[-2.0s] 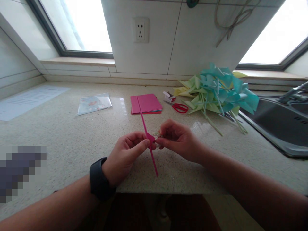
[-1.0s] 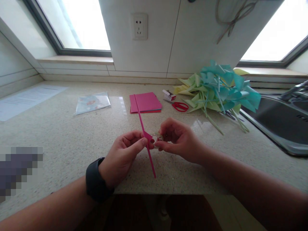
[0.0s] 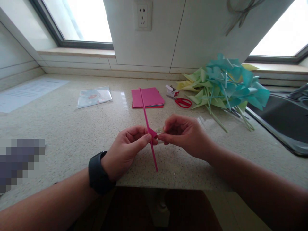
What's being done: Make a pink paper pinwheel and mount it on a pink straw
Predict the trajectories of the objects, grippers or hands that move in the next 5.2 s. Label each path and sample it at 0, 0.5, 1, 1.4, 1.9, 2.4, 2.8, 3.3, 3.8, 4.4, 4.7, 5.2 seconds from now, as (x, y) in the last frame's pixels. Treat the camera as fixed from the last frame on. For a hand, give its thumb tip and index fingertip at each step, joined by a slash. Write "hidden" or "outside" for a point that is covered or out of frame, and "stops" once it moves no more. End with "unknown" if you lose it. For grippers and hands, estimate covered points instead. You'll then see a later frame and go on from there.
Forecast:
pink rolled paper straw: (149, 131) (149, 131) (148, 130) (150, 132) (153, 135) (150, 131) stops
small clear tape roll: (160, 135) (160, 135) (159, 137) (158, 141) (161, 144) (159, 139) (157, 134) (157, 135) stops
right hand: (157, 142)/(168, 134) (158, 146)/(167, 132) (163, 137)/(167, 129) (166, 144)/(167, 141) (170, 150)/(170, 149) (166, 150)/(169, 137) (154, 139)/(163, 129) (155, 138)/(165, 135) (156, 139)/(165, 133) (164, 136)/(163, 133) (165, 138)/(165, 137) (167, 139)/(170, 140)

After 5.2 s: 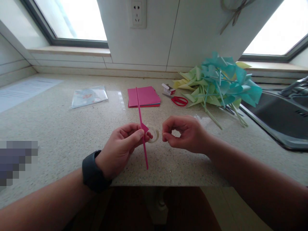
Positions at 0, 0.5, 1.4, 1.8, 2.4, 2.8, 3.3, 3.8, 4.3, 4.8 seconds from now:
small clear tape roll: (153, 135) (148, 128) (150, 129) (157, 119) (156, 128) hidden hidden hidden (155, 132) (153, 132)
left hand: (146, 130)/(148, 132) (141, 125)/(141, 125) (145, 128)/(145, 128) (147, 129)/(147, 130) (149, 131)/(150, 134) (150, 131)/(151, 134) (150, 131)/(151, 134) (149, 130)/(151, 131) (149, 131)/(150, 132) (151, 133)/(153, 133)
right hand: (162, 137)/(165, 138) (157, 136)/(160, 125) (147, 136)/(154, 133) (164, 124)/(163, 122) (161, 135)/(151, 132) (161, 135)/(151, 133) (161, 134)/(151, 133) (162, 134)/(149, 131) (162, 134)/(152, 129) (152, 133)/(149, 133)

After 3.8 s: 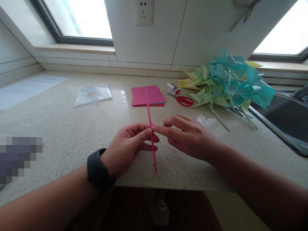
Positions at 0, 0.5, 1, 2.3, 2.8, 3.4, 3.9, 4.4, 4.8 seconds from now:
pink rolled paper straw: (151, 130) (150, 129) (151, 130) (154, 128) (156, 127) (159, 123) (159, 121) (161, 123) (160, 120)
small clear tape roll: hidden (161, 132) (159, 133) hidden hidden hidden (164, 127) stops
left hand: (154, 130)/(157, 131) (155, 131)/(156, 132) (157, 133)/(159, 134) (157, 134)/(153, 126) (159, 136)/(155, 125) (159, 135)/(160, 134) (159, 135)/(161, 134) (163, 141)/(162, 140) (160, 138)/(163, 139)
right hand: (168, 135)/(154, 131) (167, 135)/(158, 129) (158, 133)/(155, 133) (155, 131)/(154, 132) (157, 129)/(157, 133) (158, 129)/(154, 133) (160, 129)/(156, 134) stops

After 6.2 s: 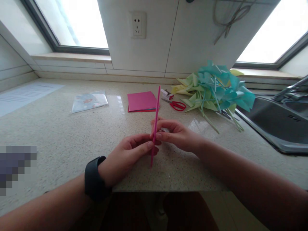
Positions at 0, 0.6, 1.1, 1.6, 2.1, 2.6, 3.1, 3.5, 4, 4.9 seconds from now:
pink rolled paper straw: (156, 127) (148, 134) (146, 136) (148, 134) (149, 139) (150, 148) (145, 132) (154, 112) (154, 115) (153, 115)
small clear tape roll: (163, 132) (160, 134) (158, 136) (156, 135) (155, 144) (155, 153) (147, 139) (156, 121) stops
red-handled scissors: (174, 105) (174, 105) (174, 105) (174, 105) (174, 105) (176, 108) (183, 112) (190, 117) (179, 123) (178, 120)
left hand: (154, 142)/(159, 139) (151, 137)/(151, 135) (151, 136)/(149, 137) (152, 137)/(150, 133) (151, 137)/(152, 134) (153, 146)/(157, 145) (147, 132)/(151, 131) (157, 113)/(159, 112) (158, 116)/(160, 117) (155, 117)/(159, 119)
right hand: (154, 137)/(155, 141) (153, 139)/(157, 134) (153, 137)/(159, 144) (151, 137)/(161, 144) (162, 120)/(159, 122) (176, 108)/(176, 110) unknown

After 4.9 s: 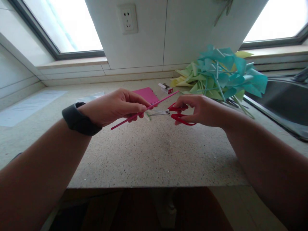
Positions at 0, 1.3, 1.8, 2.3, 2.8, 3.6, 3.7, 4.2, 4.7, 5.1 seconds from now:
pink rolled paper straw: (145, 110) (143, 114) (141, 103) (147, 104) (141, 116) (146, 122) (146, 122) (147, 121) (148, 117) (148, 115)
small clear tape roll: (147, 117) (152, 124) (166, 122) (166, 122) (172, 116) hidden hidden hidden hidden hidden
red-handled scissors: (173, 114) (173, 117) (179, 107) stops
left hand: (147, 111)/(152, 114) (147, 114)/(151, 116) (142, 102)/(147, 101) (147, 103)/(149, 102) (143, 114)/(145, 109) (140, 123)/(145, 117) (141, 123)/(145, 118) (143, 124)/(149, 119) (146, 126)/(147, 119) (145, 125)/(146, 117)
right hand: (175, 119)/(174, 113) (176, 121)/(179, 119) (180, 110)/(186, 108) (179, 107)/(180, 108) (165, 120)/(169, 115) (154, 114)/(155, 115) (148, 116)/(148, 120) (143, 124)/(147, 126) stops

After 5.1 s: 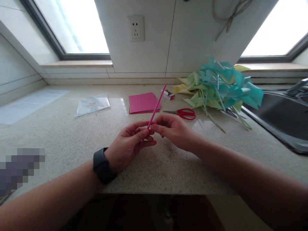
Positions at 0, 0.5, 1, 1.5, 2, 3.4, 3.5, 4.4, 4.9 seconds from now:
pink rolled paper straw: (152, 120) (154, 120) (155, 128) (158, 126) (158, 123) (128, 111) stops
pink square paper sheet: (144, 103) (144, 103) (144, 103) (144, 103) (144, 103) (144, 103) (144, 103) (148, 97) (159, 136)
left hand: (151, 131)/(152, 123) (152, 132)/(150, 113) (153, 137)/(148, 113) (157, 141)/(162, 148) (160, 141)/(162, 148) (162, 170)/(168, 171) (162, 171)/(168, 172) (149, 135)/(163, 145) (136, 118)/(154, 124)
right hand: (149, 127)/(152, 130) (150, 128)/(153, 132) (151, 134)/(154, 136) (153, 134)/(157, 138) (153, 132)/(158, 136) (147, 109)/(147, 106) (147, 108)/(146, 103) (164, 97)/(159, 98) (188, 144)/(178, 141)

